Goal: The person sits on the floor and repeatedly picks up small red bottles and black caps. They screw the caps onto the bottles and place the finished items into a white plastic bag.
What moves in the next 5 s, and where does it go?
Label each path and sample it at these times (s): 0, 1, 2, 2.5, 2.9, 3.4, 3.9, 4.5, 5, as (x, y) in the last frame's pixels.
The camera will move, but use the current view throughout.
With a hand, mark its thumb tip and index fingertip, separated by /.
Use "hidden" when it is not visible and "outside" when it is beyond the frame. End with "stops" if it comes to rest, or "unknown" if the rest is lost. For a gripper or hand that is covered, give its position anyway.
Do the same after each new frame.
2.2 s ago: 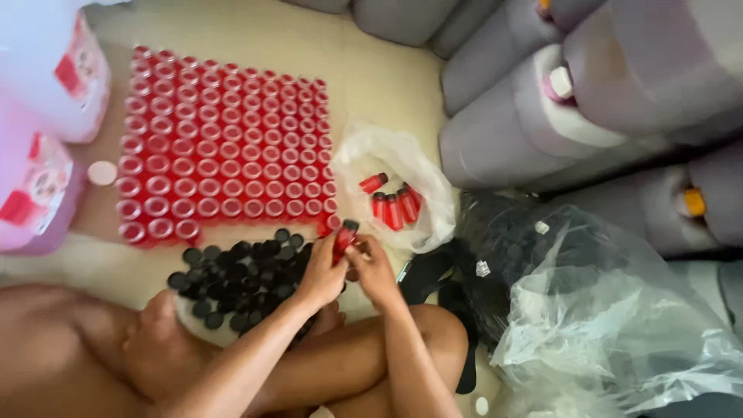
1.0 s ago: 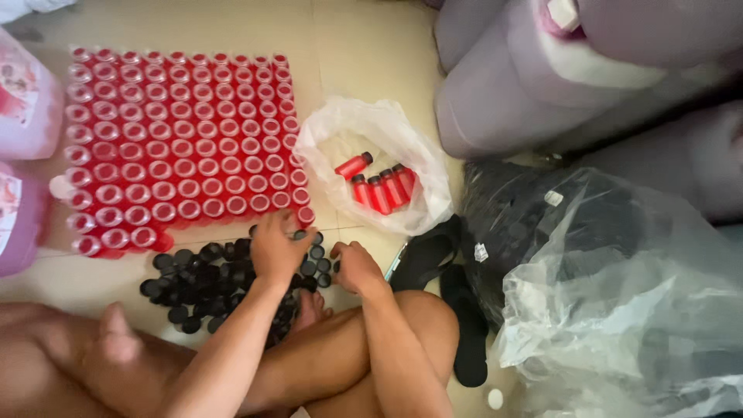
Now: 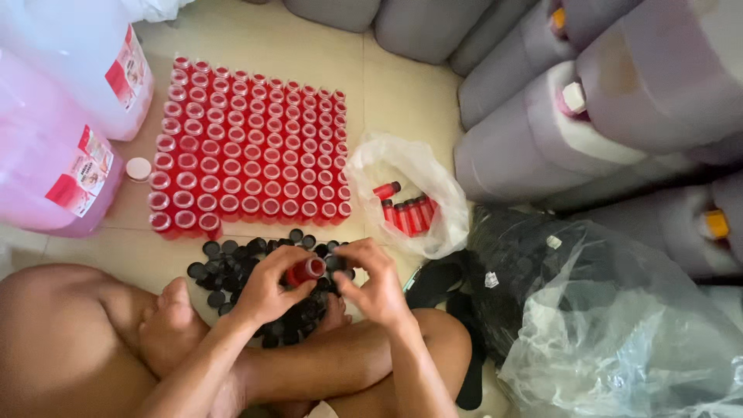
small red bottle: (304, 272) (293, 274) (304, 289) (304, 283) (306, 284) (312, 278) (357, 223) (402, 207) (400, 186)
black bottle cap: (337, 264) (298, 265) hidden hidden hidden (315, 262) (363, 209) hidden hidden
left hand: (317, 281)/(314, 254) (300, 281)/(303, 253) (320, 304)/(305, 306) (307, 290)/(293, 297) (303, 292)/(296, 292) (320, 290)/(312, 268) (360, 235)/(358, 214) (399, 211)/(394, 199) (336, 246)/(335, 235)
right hand: (337, 274)/(335, 249) (288, 266)/(314, 271) (288, 278)/(312, 280) (304, 263)/(318, 275) (309, 262)/(321, 277) (315, 259)/(317, 275) (366, 232)/(367, 221) (410, 209)/(413, 208) (353, 243)/(352, 239)

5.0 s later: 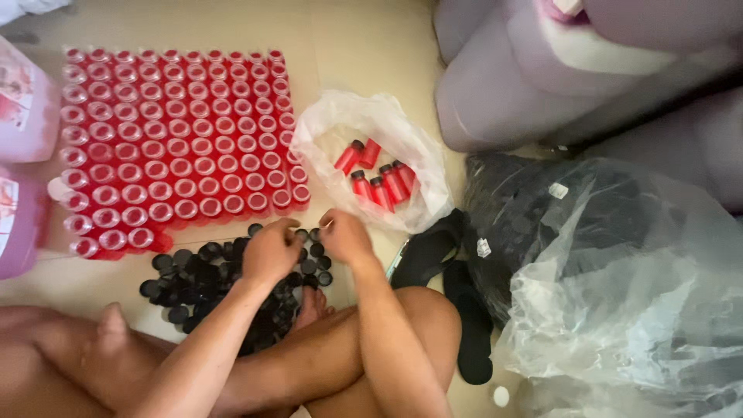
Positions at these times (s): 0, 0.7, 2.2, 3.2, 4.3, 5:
small red bottle: (86, 247) hidden (87, 264) (184, 264) (181, 281) (216, 271)
black bottle cap: hidden hidden (77, 250) (183, 256) hidden hidden
left hand: (299, 238)/(299, 226) (133, 255)/(113, 236) (101, 268)/(74, 237) (193, 282)/(190, 234) (221, 296)/(212, 299) (215, 284)/(218, 275)
right hand: (323, 230)/(322, 225) (319, 242)/(316, 226) (52, 275)/(20, 249) (156, 267)/(181, 254) (140, 264)/(176, 266) (212, 240)/(231, 256)

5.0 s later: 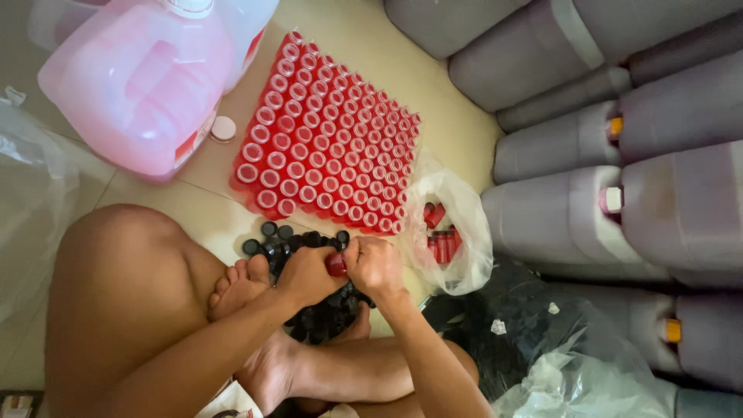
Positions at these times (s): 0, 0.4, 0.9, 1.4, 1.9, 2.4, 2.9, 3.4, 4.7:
small red bottle: (337, 264) (335, 261) (339, 262) (385, 269) (428, 259) (435, 230) stops
black bottle cap: hidden hidden hidden (402, 255) (438, 245) (445, 227) stops
small red bottle: (265, 202) (265, 202) (265, 202) (265, 202) (265, 202) (265, 202) (265, 202) (265, 202) (337, 241)
left hand: (344, 276)/(337, 268) (342, 273)/(335, 263) (349, 276)/(342, 258) (404, 286)/(400, 259) (444, 277)/(430, 263) (393, 265)/(397, 253) (297, 224)/(281, 212) (263, 224)/(257, 191) (350, 252)/(355, 227)
right hand: (352, 241)/(357, 259) (353, 239)/(357, 257) (353, 245)/(358, 266) (401, 269)/(397, 264) (446, 264)/(440, 263) (389, 262)/(394, 253) (364, 276)/(366, 261) (357, 283)/(359, 261) (368, 288)/(360, 278)

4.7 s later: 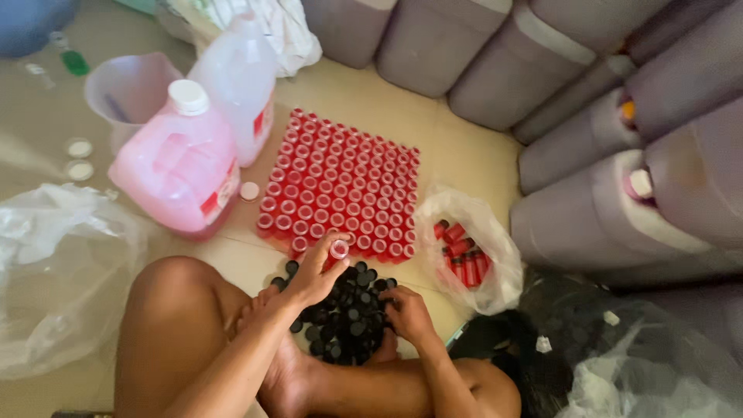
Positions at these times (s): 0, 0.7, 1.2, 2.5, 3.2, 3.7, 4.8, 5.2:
small red bottle: (334, 254) (356, 274) (353, 275) (357, 282) (354, 289) hidden hidden hidden
black bottle cap: hidden (385, 261) (360, 269) (365, 276) (364, 285) hidden hidden hidden
left hand: (349, 263)/(351, 241) (364, 286)/(369, 268) (363, 282)/(370, 268) (369, 296)/(367, 290) (369, 300)/(362, 298) (367, 328)/(360, 325) (358, 279)/(347, 275) (349, 274)/(342, 270)
right hand: (389, 307)/(380, 296) (375, 266)/(378, 251) (359, 276)/(355, 260) (356, 284)/(361, 261) (357, 295)/(358, 280) (345, 308)/(366, 303) (352, 256)/(360, 273) (349, 253)/(356, 269)

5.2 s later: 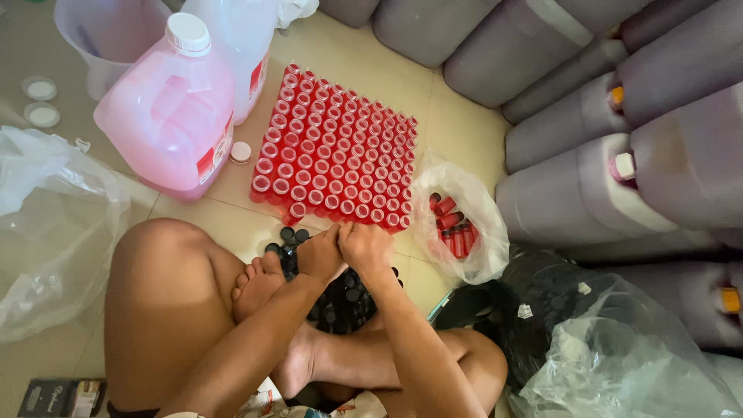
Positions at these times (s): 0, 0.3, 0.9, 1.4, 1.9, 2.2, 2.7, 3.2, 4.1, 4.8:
small red bottle: hidden hidden (366, 252) (434, 242) (449, 222) stops
black bottle cap: hidden hidden (367, 243) (455, 232) (460, 217) stops
small red bottle: (295, 212) (295, 212) (295, 212) (295, 212) (295, 212) (295, 212) (296, 214) (317, 217) (352, 257) (351, 261)
left hand: (347, 245)/(339, 240) (343, 240)/(338, 234) (370, 268)/(371, 239) (328, 229)/(326, 216) (300, 232)/(282, 208) (299, 229)/(283, 210) (302, 224)/(285, 213) (325, 232)/(317, 209) (357, 266)/(364, 254) (357, 272)/(362, 264)
right hand: (346, 223)/(352, 240) (346, 223)/(354, 240) (359, 255)/(368, 232) (450, 233)/(456, 235) (443, 246)/(446, 244) (351, 259)/(352, 245) (343, 274)/(339, 261) (348, 269)/(354, 256) (367, 262)/(357, 244) (354, 258)/(368, 254)

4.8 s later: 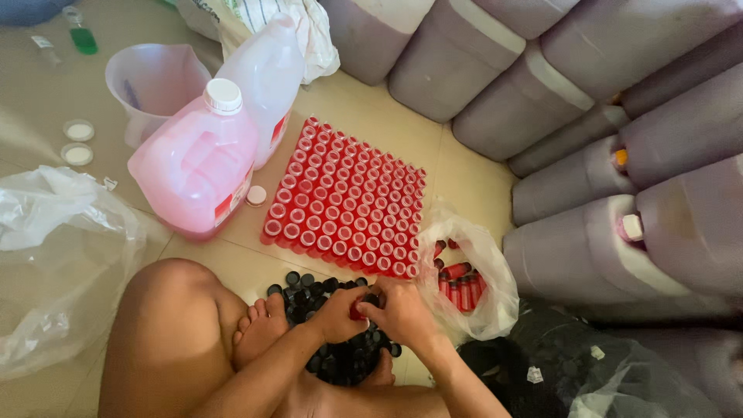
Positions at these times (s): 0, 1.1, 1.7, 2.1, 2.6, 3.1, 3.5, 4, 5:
small red bottle: (358, 309) hidden hidden hidden (354, 292) (431, 303) (452, 283) hidden hidden
black bottle cap: (371, 301) hidden hidden hidden (368, 284) (446, 294) hidden hidden hidden
left hand: (363, 320)/(368, 312) (361, 309)/(353, 306) (346, 299)/(343, 298) (341, 296)/(340, 291) (354, 305)/(360, 277) (361, 328)/(369, 311) (380, 311)/(381, 301) (405, 284)/(400, 266) (416, 280)/(410, 266)
right hand: (361, 306)/(376, 303) (351, 279)/(358, 293) (347, 274)/(350, 289) (347, 273)/(348, 285) (360, 297)/(366, 285) (432, 302)/(427, 298) (469, 300)/(454, 297) (386, 308)/(388, 297) (384, 307)/(389, 303)

